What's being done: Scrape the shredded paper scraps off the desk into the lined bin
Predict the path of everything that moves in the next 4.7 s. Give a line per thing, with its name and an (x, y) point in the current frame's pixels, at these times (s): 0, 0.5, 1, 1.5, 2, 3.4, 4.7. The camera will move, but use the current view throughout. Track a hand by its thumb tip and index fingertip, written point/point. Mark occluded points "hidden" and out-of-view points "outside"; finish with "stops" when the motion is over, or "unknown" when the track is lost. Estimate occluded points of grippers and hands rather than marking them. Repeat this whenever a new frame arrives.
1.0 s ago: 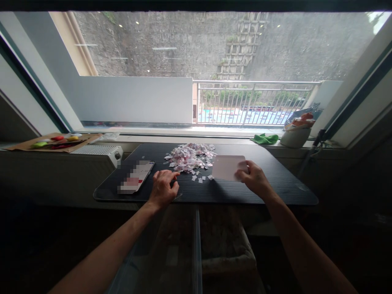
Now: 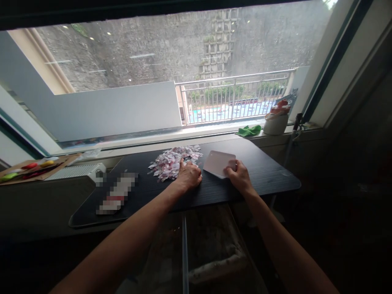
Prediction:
white plastic scraper: (219, 164) (218, 164) (218, 164) (218, 164) (217, 164) (201, 165) (217, 166)
left hand: (201, 177)/(200, 182) (189, 168)/(189, 173) (189, 172)/(192, 173) (197, 174)/(199, 178) (192, 162)/(187, 174) (166, 191)/(170, 188) (167, 190)/(170, 188)
right hand: (227, 167)/(227, 163) (227, 167)/(227, 163) (226, 167)/(226, 163) (226, 167)/(226, 163) (226, 167)/(226, 163) (209, 166)/(210, 160) (224, 168)/(225, 164)

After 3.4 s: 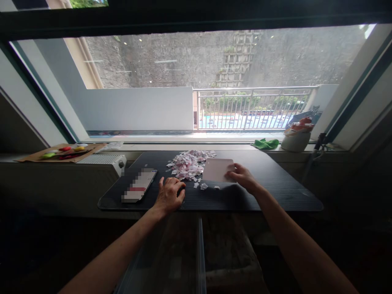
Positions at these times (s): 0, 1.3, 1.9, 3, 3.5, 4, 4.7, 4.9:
white plastic scraper: (218, 171) (233, 174) (234, 187) (232, 185) (237, 185) (234, 192) (230, 187) (231, 191)
small clump of paper scraps: (203, 186) (203, 186) (214, 197) (213, 198) stops
left hand: (183, 190)/(185, 188) (183, 190)/(185, 188) (183, 190)/(185, 188) (208, 177)/(202, 172) (208, 204)/(201, 180) (213, 213)/(210, 192) (210, 214)/(211, 193) (206, 215)/(207, 194)
right hand: (226, 173)/(227, 167) (241, 177)/(242, 173) (244, 191)/(240, 185) (242, 191)/(242, 187) (246, 191)/(246, 186) (243, 198)/(243, 191) (240, 192)/(240, 187) (241, 197)/(240, 190)

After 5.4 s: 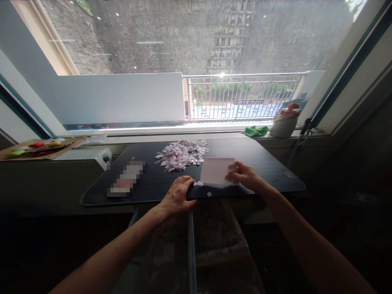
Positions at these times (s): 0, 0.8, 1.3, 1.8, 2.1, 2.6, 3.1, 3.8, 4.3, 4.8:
white plastic scraper: (219, 171) (221, 180) (219, 178) (211, 175) (215, 179) (219, 181) (217, 177) (217, 157) (212, 161) (217, 163)
small clump of paper scraps: (201, 186) (200, 188) (200, 188) (201, 194) (201, 195) hidden hidden hidden hidden hidden
left hand: (195, 200)/(197, 184) (195, 200)/(196, 182) (196, 200)/(195, 177) (196, 199)/(194, 169) (199, 200)/(193, 170) (196, 200)/(195, 172) (191, 192)/(193, 178) (170, 182)/(173, 181) stops
right hand: (227, 175)/(228, 170) (233, 183)/(232, 178) (228, 181)/(227, 174) (219, 179)/(220, 172) (225, 183)/(225, 176) (228, 184)/(228, 178) (228, 182)/(229, 175) (223, 160)/(224, 158) (221, 164)/(221, 161) (225, 165)/(224, 163)

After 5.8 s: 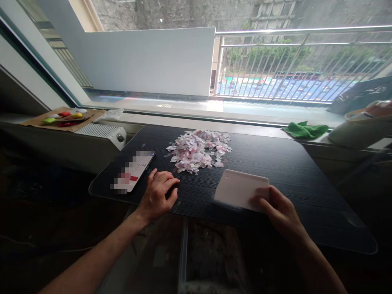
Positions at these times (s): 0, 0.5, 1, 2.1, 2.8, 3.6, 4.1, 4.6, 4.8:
white plastic scraper: (242, 190) (235, 183) (231, 185) (231, 185) (231, 185) (229, 184) (231, 185) stops
bin lined with a bag: (214, 261) (214, 261) (219, 267) (240, 274) (231, 291) (239, 282) (235, 280) (232, 288) (237, 286)
clear plastic tub: (150, 257) (150, 257) (151, 264) (171, 258) (162, 256) (158, 264) stops
left hand: (175, 187)/(179, 183) (175, 187)/(181, 185) (122, 235)/(127, 211) (162, 264)/(182, 239) outside (197, 265)/(198, 270) (189, 284)/(198, 276) (200, 277)/(201, 266) (194, 276)/(200, 230)
right hand: (255, 195)/(253, 192) (253, 185)/(256, 177) (245, 250)/(242, 256) (269, 291)/(260, 292) outside (237, 199)/(237, 173) (238, 199)/(238, 177) (254, 255)/(259, 253) (263, 269)/(260, 273)

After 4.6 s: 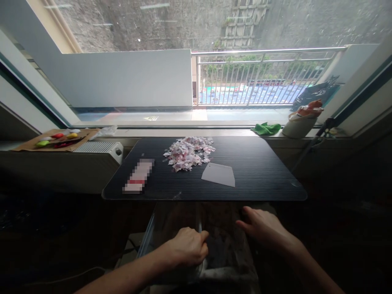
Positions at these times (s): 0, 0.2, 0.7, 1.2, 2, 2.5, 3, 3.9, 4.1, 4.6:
white plastic scraper: (219, 174) (219, 174) (219, 174) (219, 174) (217, 174) (213, 166) (206, 168) (209, 175) (207, 176) (208, 182)
bin lined with a bag: (227, 247) (231, 246) (227, 249) (229, 253) (228, 242) (227, 241) (227, 242) (229, 244) (234, 244) (235, 246)
left hand: (203, 245)/(203, 242) (198, 245)/(199, 214) (187, 244)/(199, 215) (200, 256)/(195, 259) (205, 258)/(198, 260) (206, 259)/(198, 263) (206, 260)/(198, 264) (205, 264)/(200, 268) (210, 271)/(205, 273) (211, 270)/(208, 272)
right hand: (239, 220)/(243, 220) (248, 232)/(246, 236) (247, 233)/(242, 234) (244, 238)/(236, 235) (224, 181)/(225, 164) (219, 166)/(219, 168) (214, 168)/(214, 170) (218, 176)/(218, 176) (216, 176)/(216, 177) (216, 181)/(216, 181)

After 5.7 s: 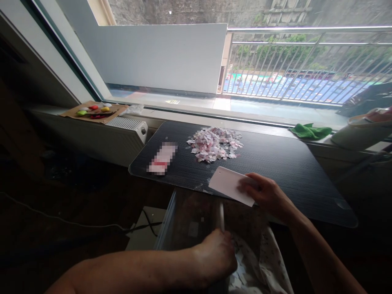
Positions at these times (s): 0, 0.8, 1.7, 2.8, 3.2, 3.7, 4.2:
white plastic scraper: (232, 185) (228, 181) (224, 181) (229, 164) (229, 171) (231, 179) (229, 182)
bin lined with a bag: (251, 254) (248, 250) (246, 243) (252, 248) (252, 248) (254, 252) (254, 252)
left hand: (220, 261)/(219, 265) (215, 243)/(214, 248) (213, 235)/(212, 241) (221, 246)/(219, 249) (226, 252)/(225, 253) (230, 253)/(228, 252) (229, 252)/(228, 252)
right hand: (241, 186)/(238, 185) (239, 180)/(235, 180) (231, 182)/(229, 182) (235, 165)/(233, 161) (237, 171)/(236, 171) (240, 180)/(238, 180) (237, 185)/(235, 184)

